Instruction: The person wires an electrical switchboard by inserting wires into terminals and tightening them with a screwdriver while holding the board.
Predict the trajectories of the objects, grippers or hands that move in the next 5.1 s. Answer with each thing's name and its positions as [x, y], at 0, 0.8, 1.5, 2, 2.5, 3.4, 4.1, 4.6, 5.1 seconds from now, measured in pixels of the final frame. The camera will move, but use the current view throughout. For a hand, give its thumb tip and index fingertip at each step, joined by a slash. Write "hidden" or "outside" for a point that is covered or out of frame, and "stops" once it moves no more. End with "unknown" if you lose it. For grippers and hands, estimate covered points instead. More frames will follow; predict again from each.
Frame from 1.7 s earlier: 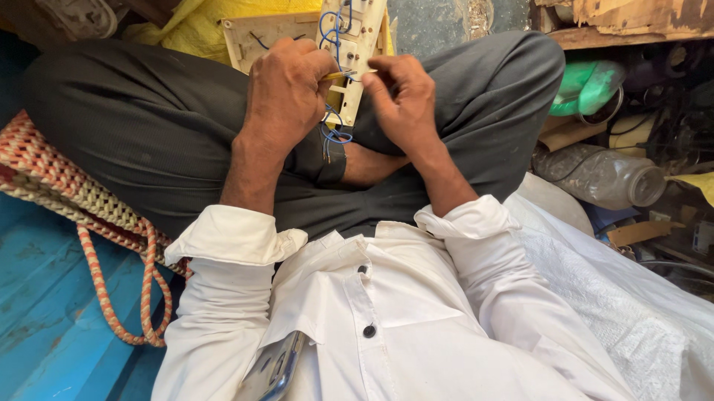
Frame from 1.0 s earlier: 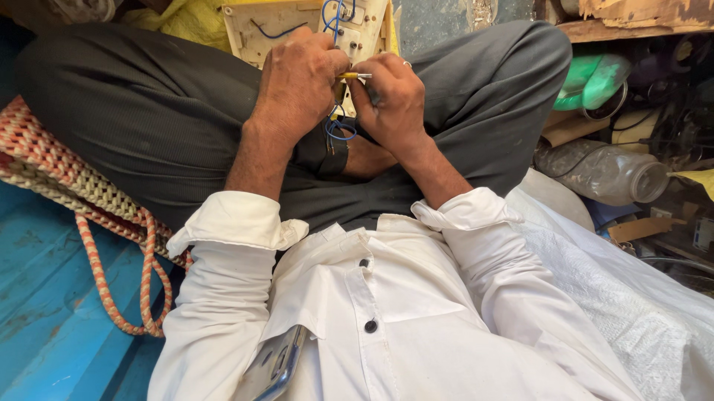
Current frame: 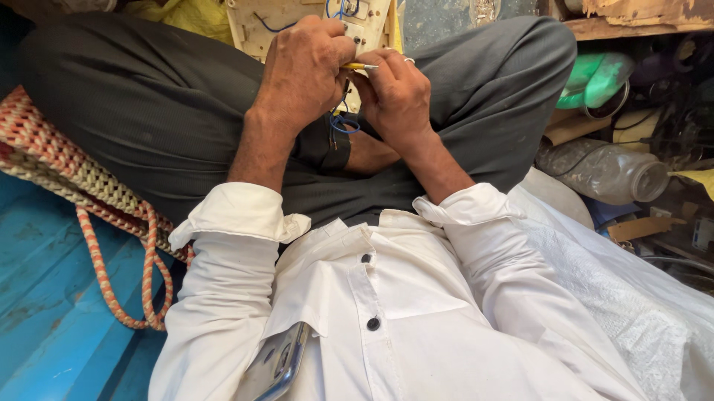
cream switchboard panel with blue wires: [364, 29] [364, 30] [361, 31] [357, 28] [366, 8] [369, 2] [375, 11] [382, 29] [356, 16]
yellow screwdriver: [355, 66] [355, 65] [350, 62] [343, 60] [343, 59] [355, 65] [289, 78] hidden hidden
left hand: [345, 62]/[341, 63] [335, 56]/[341, 57] [329, 61]/[332, 57] [323, 67]/[331, 59] [329, 61]/[337, 53] [357, 94]/[341, 65] [346, 102]/[341, 107] [351, 65]/[348, 50] [319, 35]/[308, 12]
right hand: [355, 73]/[361, 57] [355, 73]/[361, 66] [349, 74]/[350, 68] [354, 77]/[352, 77] [355, 76]/[355, 69] [364, 76]/[365, 65] [363, 82]/[364, 79] [386, 81]/[394, 46] [374, 42]/[390, 10]

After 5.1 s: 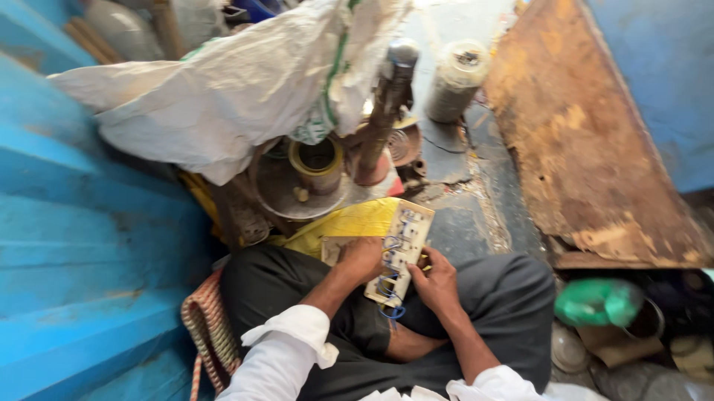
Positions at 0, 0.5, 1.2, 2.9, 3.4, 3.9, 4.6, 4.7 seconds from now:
cream switchboard panel with blue wires: [400, 253] [412, 241] [443, 229] [430, 231] [431, 233] [434, 231] [433, 229] [426, 230]
yellow screwdriver: hidden hidden [375, 238] [385, 198] hidden hidden [379, 232] [385, 237]
beige switchboard back box: [339, 250] [339, 250] [381, 250] [373, 234] hidden hidden [388, 216] [388, 216]
left hand: [379, 263]/[373, 252] [387, 252]/[387, 240] [366, 227]/[360, 237] [376, 196]/[376, 197] unknown
right hand: [412, 266]/[420, 249] [422, 255]/[422, 248] [455, 239]/[451, 232] [441, 239]/[440, 235] [444, 235]/[443, 233] [448, 235]/[446, 231] [444, 238]/[443, 232] [441, 242]/[439, 233]

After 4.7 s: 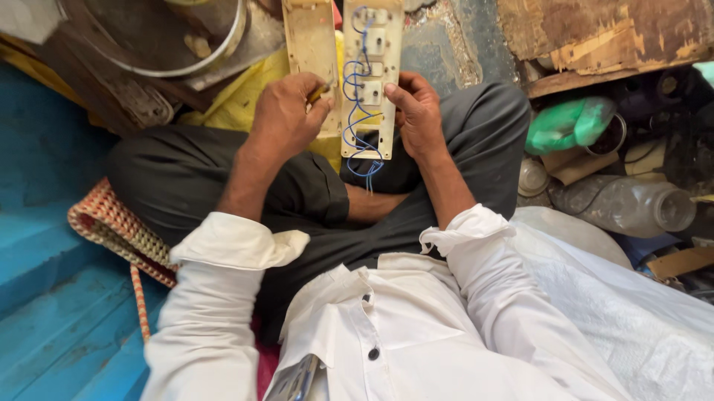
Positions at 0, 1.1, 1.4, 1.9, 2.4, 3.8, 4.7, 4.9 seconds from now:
cream switchboard panel with blue wires: [370, 74] [362, 73] [369, 74] [368, 71] [367, 73] [355, 85] [362, 83] [362, 82]
yellow screwdriver: [317, 94] [323, 90] [322, 94] [299, 85] [274, 75] [313, 64] [320, 84] [322, 87]
left hand: [328, 101]/[321, 91] [341, 110]/[333, 71] [344, 107]/[327, 94] [354, 134]/[361, 130] [313, 70]/[308, 70] [339, 79]/[325, 60] [348, 109]/[318, 64] [349, 113]/[320, 61]
right hand: [391, 88]/[387, 75] [368, 97]/[358, 79] [366, 101]/[363, 80] [369, 98]/[366, 81] [368, 97]/[364, 78] [354, 117]/[351, 94] [362, 105]/[357, 82] [361, 103]/[356, 82]

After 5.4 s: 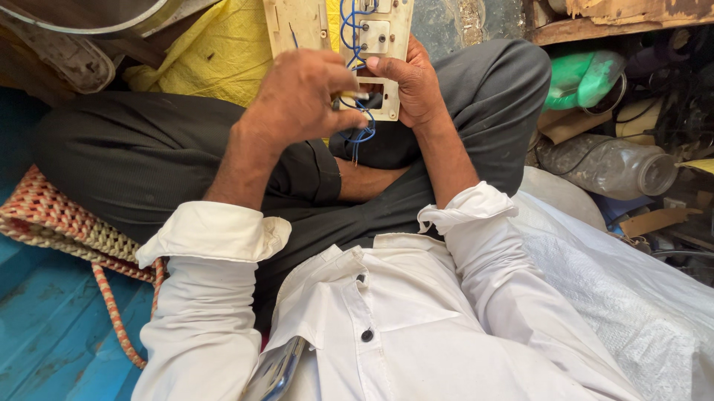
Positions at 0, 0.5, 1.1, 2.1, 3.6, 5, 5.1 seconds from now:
cream switchboard panel with blue wires: [375, 36] [372, 37] [371, 36] [353, 46] [349, 50] [358, 52] [359, 52]
yellow screwdriver: [348, 95] [350, 103] [312, 42] [296, 22] [286, 18] [308, 27] [301, 24]
left hand: [362, 121]/[350, 93] [357, 117]/[353, 102] [335, 39]/[328, 42] [319, 23]/[316, 35] [324, 10]/[320, 23] [336, 26]/[339, 30] [328, 20]/[332, 23]
right hand: [372, 61]/[367, 32] [370, 63]/[366, 37] [369, 64]/[364, 37] [353, 81]/[346, 52] [350, 88]/[343, 59] [360, 58]/[346, 49] [366, 51]/[349, 47]

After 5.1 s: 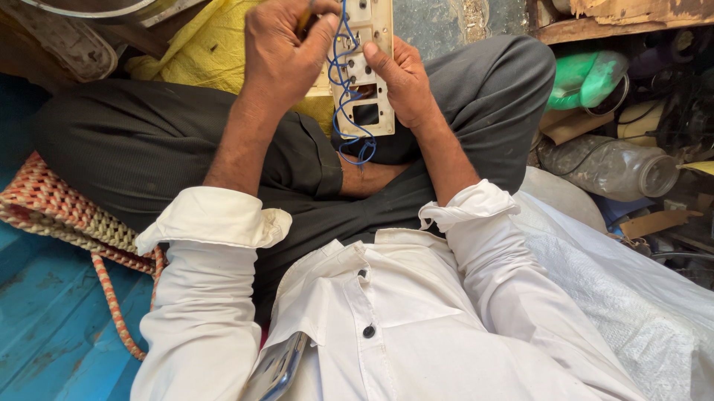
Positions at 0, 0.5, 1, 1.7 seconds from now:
yellow screwdriver: [306, 20] [317, 35] [323, 39] [332, 67]
left hand: [333, 16]/[337, 19] [341, 50]/[330, 55] [341, 57]/[327, 61] [353, 89]/[331, 79]
right hand: [370, 48]/[353, 45] [388, 33]/[363, 37] [390, 33]/[365, 36] [396, 28]/[368, 30]

